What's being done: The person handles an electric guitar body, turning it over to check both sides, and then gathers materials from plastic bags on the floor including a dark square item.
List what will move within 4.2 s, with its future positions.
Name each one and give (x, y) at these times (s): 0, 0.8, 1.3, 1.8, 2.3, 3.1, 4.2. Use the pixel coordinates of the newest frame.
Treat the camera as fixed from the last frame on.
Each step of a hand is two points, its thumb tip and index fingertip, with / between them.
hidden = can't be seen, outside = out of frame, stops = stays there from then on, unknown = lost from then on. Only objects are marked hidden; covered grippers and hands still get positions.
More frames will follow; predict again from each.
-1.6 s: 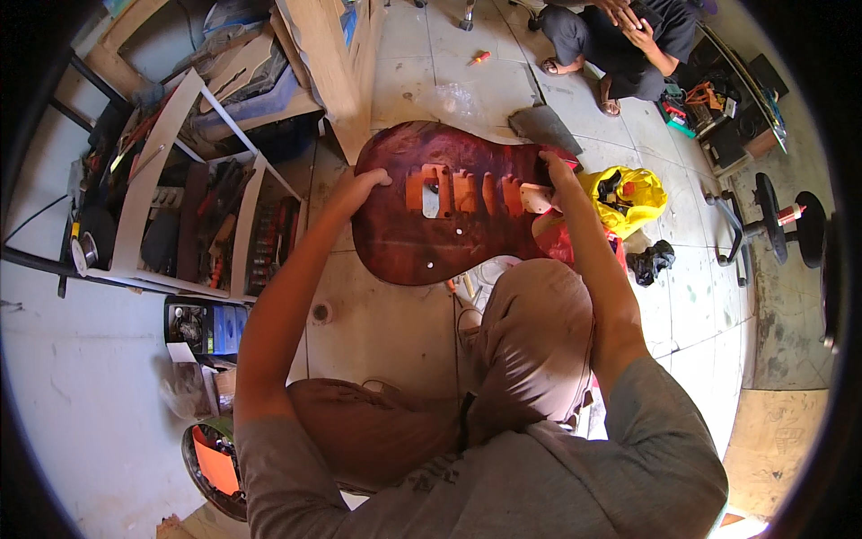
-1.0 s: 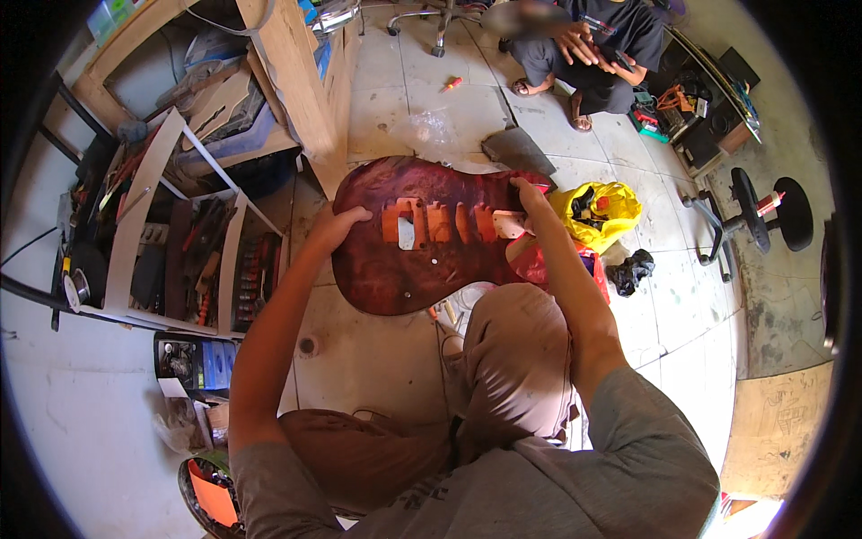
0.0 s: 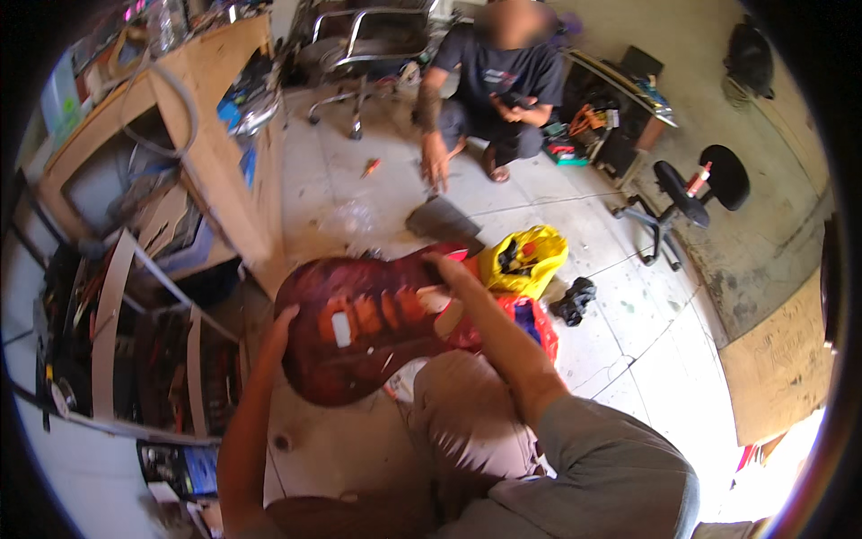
dark red electric guitar body: (370, 321) (360, 322) (376, 324) (524, 294) (780, 213) (784, 237) (763, 184)
left hand: (296, 306)/(300, 303) (277, 314)/(293, 314) (254, 335)/(277, 344) (57, 244)/(137, 268) outside/(378, 40) (675, 134)/(668, 165) (648, 168)/(638, 177)
right hand: (423, 255)/(416, 262) (413, 283)/(409, 257) (470, 267)/(465, 243) (674, 284)/(619, 259) (756, 276)/(713, 252) (808, 287)/(798, 285) (771, 232)/(766, 235)

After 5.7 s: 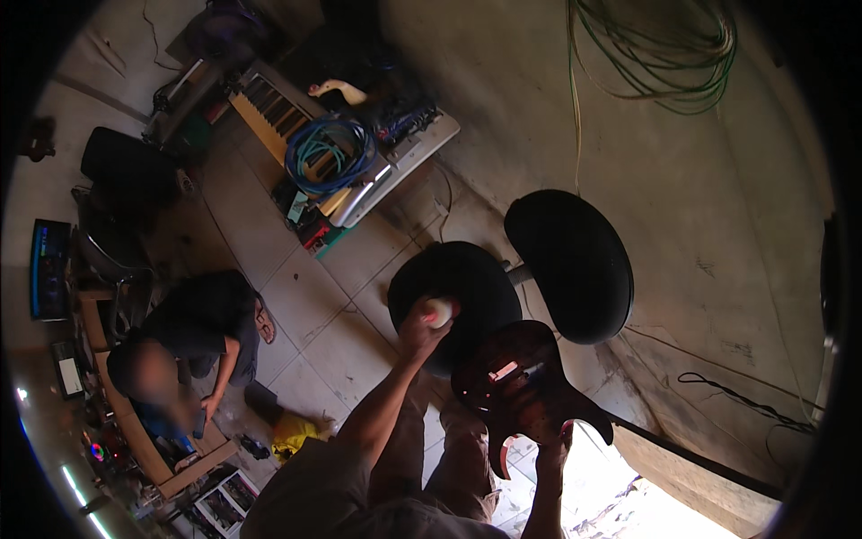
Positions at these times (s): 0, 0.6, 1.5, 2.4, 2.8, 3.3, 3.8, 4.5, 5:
dark red electric guitar body: (519, 387) (461, 327) (467, 337) stops
white glue bottle with red cap: (436, 314) (329, 350) (447, 104) stops
left hand: (448, 320)/(430, 299) (342, 358)/(318, 342) (458, 111)/(434, 92) (356, 431)/(340, 416) (398, 527)/(385, 528) outside outside (411, 525)/(407, 531) (396, 528)/(396, 533)
right hand: (555, 427)/(558, 414) (488, 380)/(494, 375) (471, 503)/(475, 498) (516, 447)/(514, 433) (554, 401)/(554, 397) (428, 447)/(428, 433) (368, 469)/(376, 460) (302, 468)/(292, 465) (319, 469)/(314, 475)

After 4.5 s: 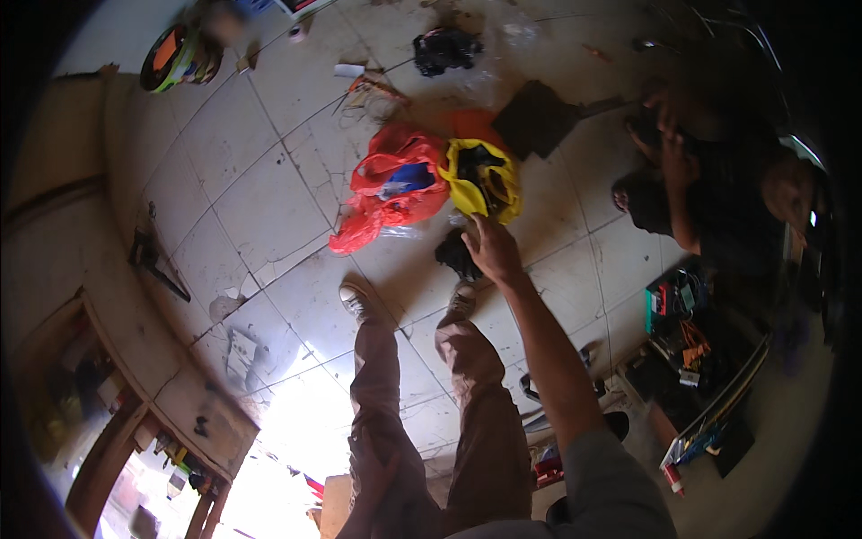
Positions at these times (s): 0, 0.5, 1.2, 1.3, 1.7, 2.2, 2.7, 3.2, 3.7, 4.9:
red plastic bag: (396, 182) (396, 179) (395, 178) (384, 174) (389, 176) (399, 188) (428, 208) (426, 201) (422, 201) (404, 189)
left hand: (396, 458)/(361, 434) (384, 441)/(345, 414) (340, 417)/(311, 389) (326, 400)/(300, 375) (245, 324)/(226, 313) (186, 263)/(181, 238) (175, 261)/(177, 240) (171, 247)/(172, 229) (170, 242)/(173, 222) (361, 188)/(357, 185)
right hand: (464, 238)/(473, 214) (399, 196)/(382, 178) (398, 216)/(404, 213) (372, 197)/(379, 195) (359, 113)/(366, 114) (381, 175)/(381, 172) (365, 257)/(371, 259) (346, 225)/(354, 220) (375, 209)/(376, 217) (394, 226)/(400, 222)

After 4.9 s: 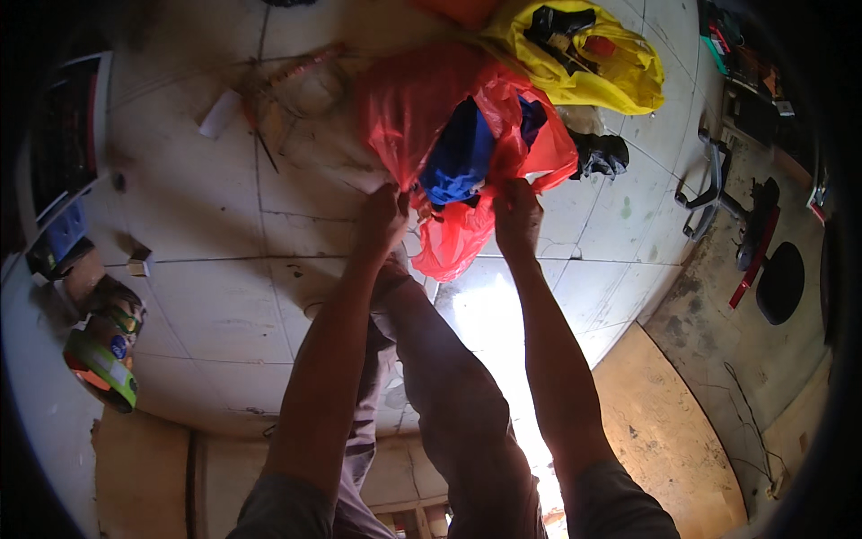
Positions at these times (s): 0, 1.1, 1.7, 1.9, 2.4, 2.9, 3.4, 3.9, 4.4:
red plastic bag: (461, 141) (426, 169) (441, 163) (448, 161) (444, 164) (433, 174) stops
small black knob: hidden hidden (152, 266) (152, 266) (197, 232) hidden hidden hidden (243, 284)
left hand: (410, 191)/(399, 193) (343, 240)/(334, 243) (245, 235)/(219, 249) (210, 230)/(178, 246) (239, 216)/(237, 212) (301, 192)/(274, 202) (311, 184)/(303, 190) (306, 189)/(296, 190) (278, 248)/(287, 252)
right hand: (503, 196)/(505, 185) (579, 185)/(571, 180) (582, 179)/(578, 160) (591, 176)/(587, 153) (584, 176)/(582, 153) (559, 227)/(558, 189) (559, 224)/(555, 188) (559, 223)/(556, 188) (553, 232)/(550, 202)

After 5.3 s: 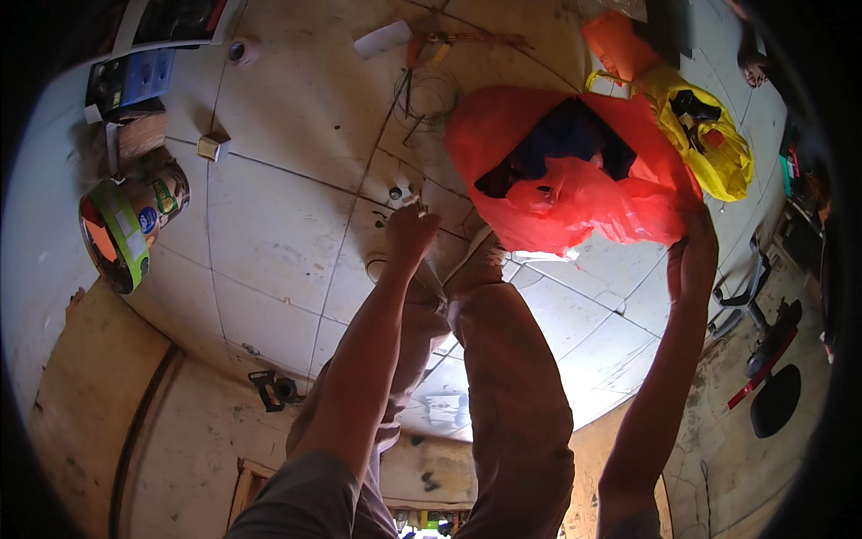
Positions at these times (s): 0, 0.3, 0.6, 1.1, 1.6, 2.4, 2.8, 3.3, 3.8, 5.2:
red plastic bag: (568, 168) (573, 178) (572, 178) (576, 188) (570, 184) (576, 181) stops
metal guitar tuning pegs: (415, 205) (429, 255) (451, 280) (508, 181) (517, 176) stops
coil of guitar strings: (428, 100) (407, 170) (405, 223) (388, 217) (392, 218) (413, 247) (549, 339) (505, 185) hidden hidden
left hand: (431, 212)/(422, 214) (421, 266)/(435, 266) (451, 263)/(461, 268) (523, 191)/(499, 211) (410, 219)/(414, 232) (446, 305)/(439, 298) (536, 344)/(519, 325) (518, 194)/(517, 183) (412, 219)/(382, 208) (493, 201)/(463, 188)
right hand: (687, 212)/(687, 189) (670, 246)/(672, 220) (662, 252)/(663, 223) (660, 268)/(660, 242) (666, 261)/(668, 235) (654, 290)/(676, 267) (553, 334)/(554, 303) (567, 430)/(585, 421) (591, 262)/(622, 200) (653, 284)/(681, 245)

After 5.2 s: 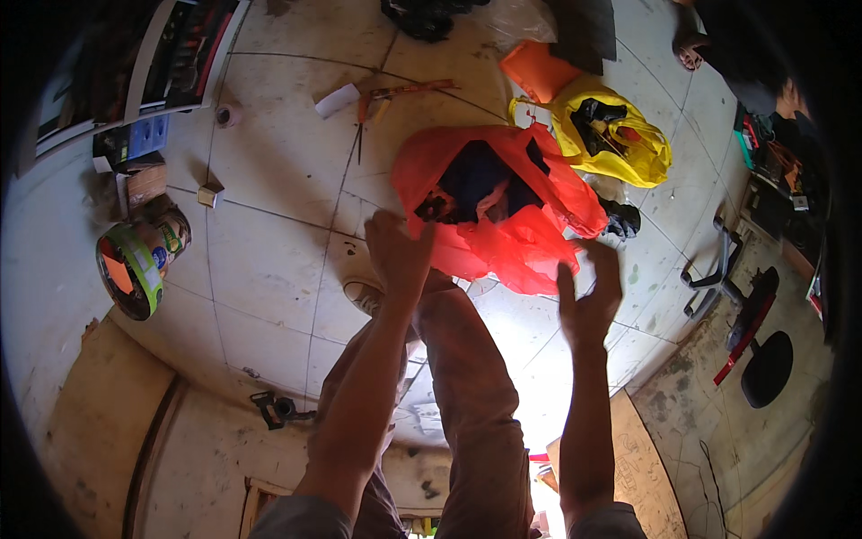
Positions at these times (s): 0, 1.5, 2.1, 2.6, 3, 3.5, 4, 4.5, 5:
red plastic bag: (496, 202) (472, 195) (468, 194) (452, 206) (386, 234) (157, 221) (163, 160) (167, 168) (167, 168)
left hand: (427, 225)/(403, 218) (429, 255)/(426, 254) (441, 277)/(434, 285) (456, 276)/(452, 271) (374, 298)/(379, 296) (153, 250)/(170, 249) (167, 203)/(172, 199) (171, 256)/(179, 257) (287, 279)/(282, 278)
right hand: (558, 270)/(576, 234) (468, 261)/(476, 258) (512, 190)/(521, 175) (499, 190)/(503, 194) (452, 251)/(450, 248) (154, 205)/(160, 203) (163, 185)/(153, 175) (434, 239)/(432, 229) (638, 139)/(642, 105)

